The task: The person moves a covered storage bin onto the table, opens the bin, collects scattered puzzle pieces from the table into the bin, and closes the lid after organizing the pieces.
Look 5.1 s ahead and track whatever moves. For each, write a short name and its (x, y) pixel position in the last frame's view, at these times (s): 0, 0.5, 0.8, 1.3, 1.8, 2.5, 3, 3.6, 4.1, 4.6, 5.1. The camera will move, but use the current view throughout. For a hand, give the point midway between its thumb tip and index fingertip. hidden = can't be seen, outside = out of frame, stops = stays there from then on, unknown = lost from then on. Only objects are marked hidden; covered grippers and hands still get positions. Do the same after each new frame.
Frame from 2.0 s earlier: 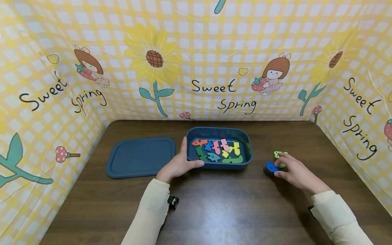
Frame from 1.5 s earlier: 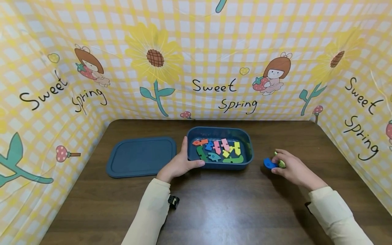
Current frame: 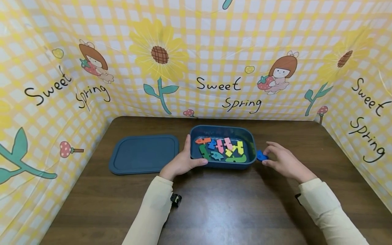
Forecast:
blue puzzle piece: (262, 156) (262, 153) (263, 151) (259, 150) (253, 150) (247, 146) (237, 141) (221, 139) (207, 139) (201, 145) (196, 151)
right hand: (256, 159) (256, 156) (257, 153) (253, 152) (249, 152) (242, 149) (233, 143) (216, 141) (202, 141) (195, 147) (191, 153)

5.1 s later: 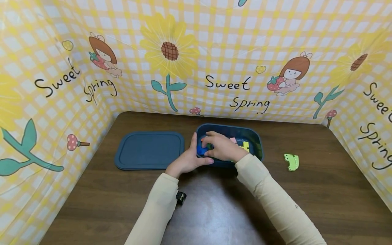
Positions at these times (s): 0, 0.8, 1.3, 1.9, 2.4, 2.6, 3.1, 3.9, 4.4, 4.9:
right hand: (197, 151) (200, 147) (236, 141) (277, 151) (281, 162) (283, 164) (283, 165) (288, 166) (289, 167) (285, 162)

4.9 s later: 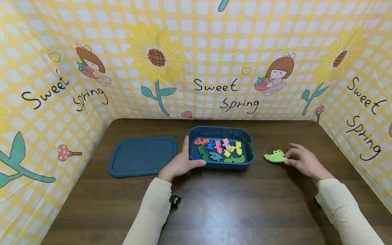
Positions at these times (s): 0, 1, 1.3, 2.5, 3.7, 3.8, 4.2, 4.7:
light green crocodile head puzzle piece: (276, 157) (265, 147) (267, 143) (244, 143) (236, 151) (235, 152) (232, 157) (235, 159)
right hand: (276, 159) (266, 152) (268, 148) (246, 146) (238, 155) (237, 155) (235, 155) (240, 145)

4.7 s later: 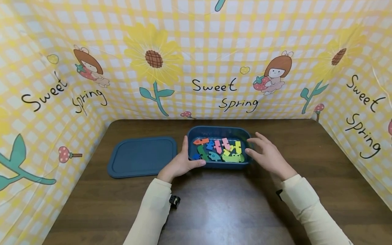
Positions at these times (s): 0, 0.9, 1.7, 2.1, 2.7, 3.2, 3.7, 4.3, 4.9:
dark blue bin lid: (143, 157) (143, 157) (143, 157) (144, 157) (143, 157) (135, 153) (135, 141) (165, 133) (203, 138)
left hand: (188, 147) (163, 155) (115, 164) (113, 162) (113, 163) (104, 160) (104, 149) (137, 141) (175, 143)
right hand: (239, 145) (210, 158) (161, 170) (158, 166) (155, 159) (150, 154) (151, 144) (180, 139) (217, 143)

